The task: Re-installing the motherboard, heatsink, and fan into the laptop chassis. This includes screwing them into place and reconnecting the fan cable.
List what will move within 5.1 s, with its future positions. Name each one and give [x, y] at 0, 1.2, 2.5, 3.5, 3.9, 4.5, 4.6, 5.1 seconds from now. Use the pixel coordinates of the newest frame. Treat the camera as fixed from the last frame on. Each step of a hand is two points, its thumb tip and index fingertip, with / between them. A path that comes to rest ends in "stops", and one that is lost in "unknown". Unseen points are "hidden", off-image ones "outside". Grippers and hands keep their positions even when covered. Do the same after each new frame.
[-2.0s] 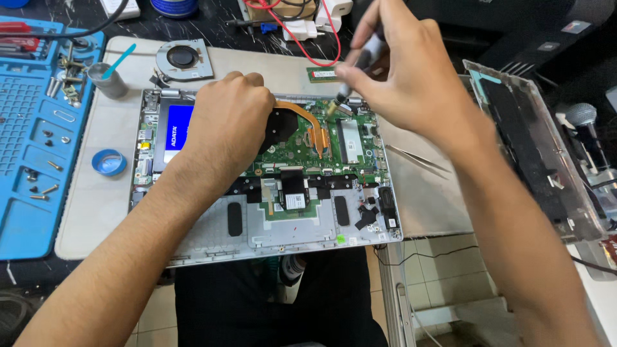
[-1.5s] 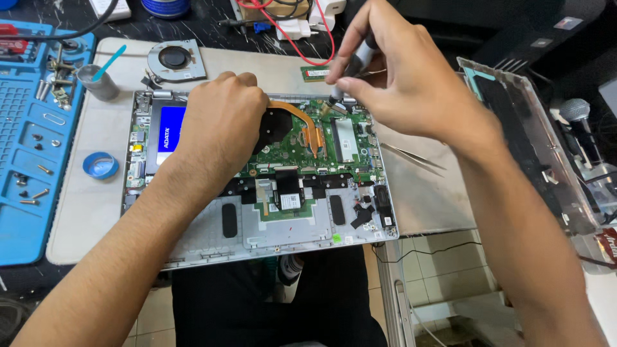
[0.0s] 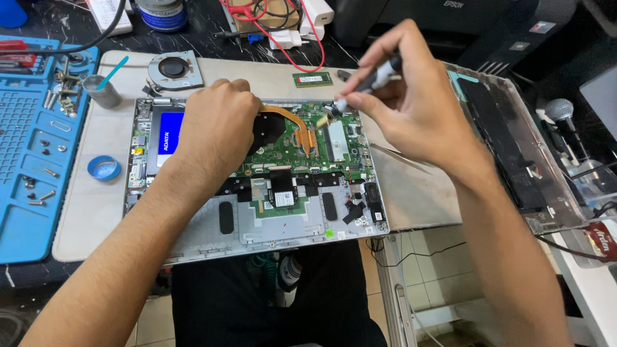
black and grey precision screwdriver: [366, 85] [353, 115] [418, 116] [412, 139] [413, 142] [403, 144] [398, 144] [402, 96]
left hand: [237, 119]/[246, 118] [237, 120]/[247, 118] [312, 124]/[319, 111] [307, 131]/[303, 126] [322, 141]/[325, 138] [324, 146]/[325, 133] [324, 145]/[325, 132] [288, 125]/[298, 105]
right hand: [346, 96]/[370, 65] [333, 133]/[358, 104] [401, 122]/[444, 104] [412, 142]/[457, 133] [422, 146]/[462, 140] [414, 148]/[450, 146] [410, 148]/[445, 146] [403, 96]/[444, 72]

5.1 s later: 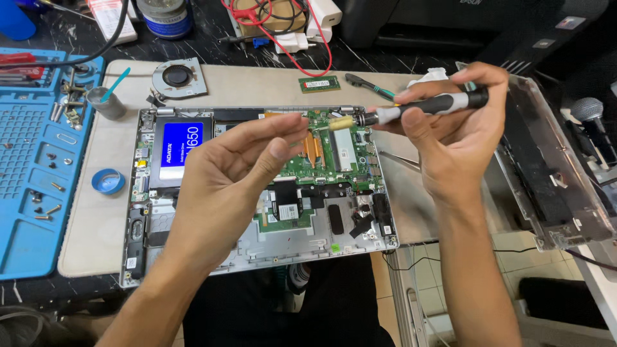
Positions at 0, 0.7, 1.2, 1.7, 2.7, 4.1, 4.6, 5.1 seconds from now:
black and grey precision screwdriver: [410, 110] [397, 116] [399, 123] [366, 93] [324, 92] [315, 90] [316, 96] [310, 101]
left hand: [286, 145]/[299, 121] [296, 144]/[296, 137] [299, 149]/[286, 125] [272, 138]/[301, 119] [256, 172]/[294, 116] [232, 130]/[243, 130] stops
right hand: [410, 110]/[456, 83] [397, 121]/[447, 94] [399, 126]/[450, 101] [343, 110]/[383, 41] [301, 116]/[309, 57] [282, 109]/[312, 75] [290, 118]/[306, 91] [292, 124]/[296, 102]

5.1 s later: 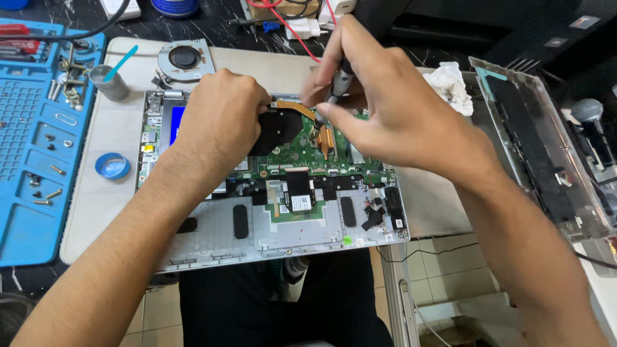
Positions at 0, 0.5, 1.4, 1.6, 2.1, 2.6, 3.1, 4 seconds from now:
black and grey precision screwdriver: [339, 85] [336, 90] [344, 92] [344, 88] [369, 82] [401, 81] [388, 83] [375, 69]
right hand: [317, 108]/[326, 84] [312, 118]/[325, 77] [303, 114]/[347, 75] [322, 110]/[347, 71] [337, 99]/[368, 59] [380, 84]/[416, 55] [375, 91]/[393, 62] [360, 90]/[380, 54]

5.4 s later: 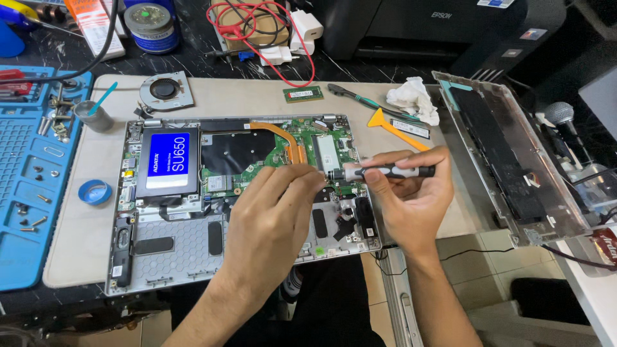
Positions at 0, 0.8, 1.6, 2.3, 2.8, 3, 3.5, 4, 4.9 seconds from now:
black and grey precision screwdriver: [376, 173] [380, 192] [350, 188] [354, 189] [364, 182] [368, 178] [380, 173] [366, 186] [385, 182]
left hand: [318, 181]/[320, 180] [245, 189]/[252, 195] [269, 192]/[261, 176] [294, 201]/[278, 192] [342, 206]/[325, 193] [349, 211]/[331, 192] [385, 237]/[366, 192] [338, 206]/[315, 173] [340, 197]/[340, 192]
right hand: [369, 169]/[403, 165] [390, 199]/[428, 193] [374, 199]/[409, 192] [382, 194]/[404, 174] [391, 177]/[393, 167] [395, 174]/[396, 166] [412, 165]/[400, 162] [389, 190]/[390, 176] [381, 195]/[385, 187]

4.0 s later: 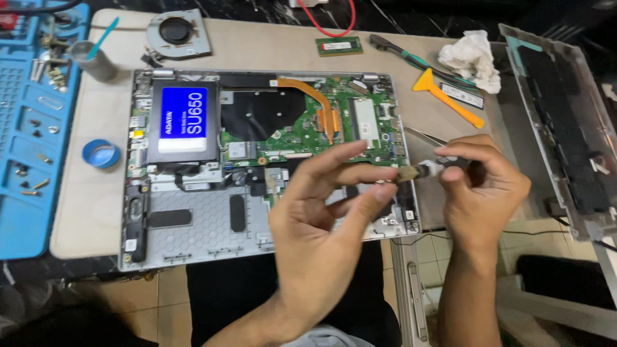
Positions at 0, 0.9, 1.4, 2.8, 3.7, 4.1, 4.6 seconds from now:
black and grey precision screwdriver: [432, 168] [431, 171] [422, 170] [476, 140] [458, 142] stops
M.2 SSD stick with white label: [462, 95] [462, 95] [462, 95] [462, 95] [454, 94] [452, 92] [474, 99]
left hand: [390, 189]/[364, 147] [397, 179]/[401, 174] [383, 168]/[387, 157] [441, 191]/[439, 167] [425, 195]/[425, 169] [438, 194]/[433, 170] [399, 172]/[408, 153]
right hand: [444, 170]/[439, 152] [434, 176]/[436, 165] [430, 178]/[438, 170] [471, 145]/[475, 139] [467, 105]/[469, 93] [463, 103]/[471, 108] [475, 112]/[489, 118]

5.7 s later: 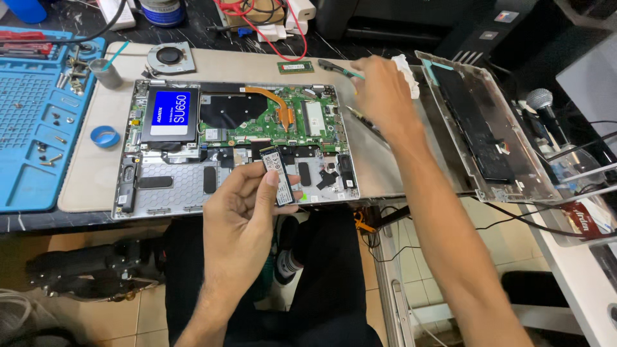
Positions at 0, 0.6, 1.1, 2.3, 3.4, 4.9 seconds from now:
M.2 SSD stick with white label: [277, 177] [279, 176] [295, 194] [300, 197] [315, 192] [327, 172]
green and black toothbrush: [353, 74] [366, 28] [350, 188] [342, 207] [402, 201] [349, 207]
left hand: [275, 177]/[281, 180] [276, 187]/[281, 174] [284, 201]/[293, 169] [286, 202]/[303, 180] [298, 202]/[308, 169] [305, 200]/[312, 186]
right hand: [357, 82]/[354, 64] [369, 41]/[373, 32] [366, 191]/[365, 193] [365, 208]/[351, 203] [357, 204]/[351, 193] [345, 212]/[347, 203]

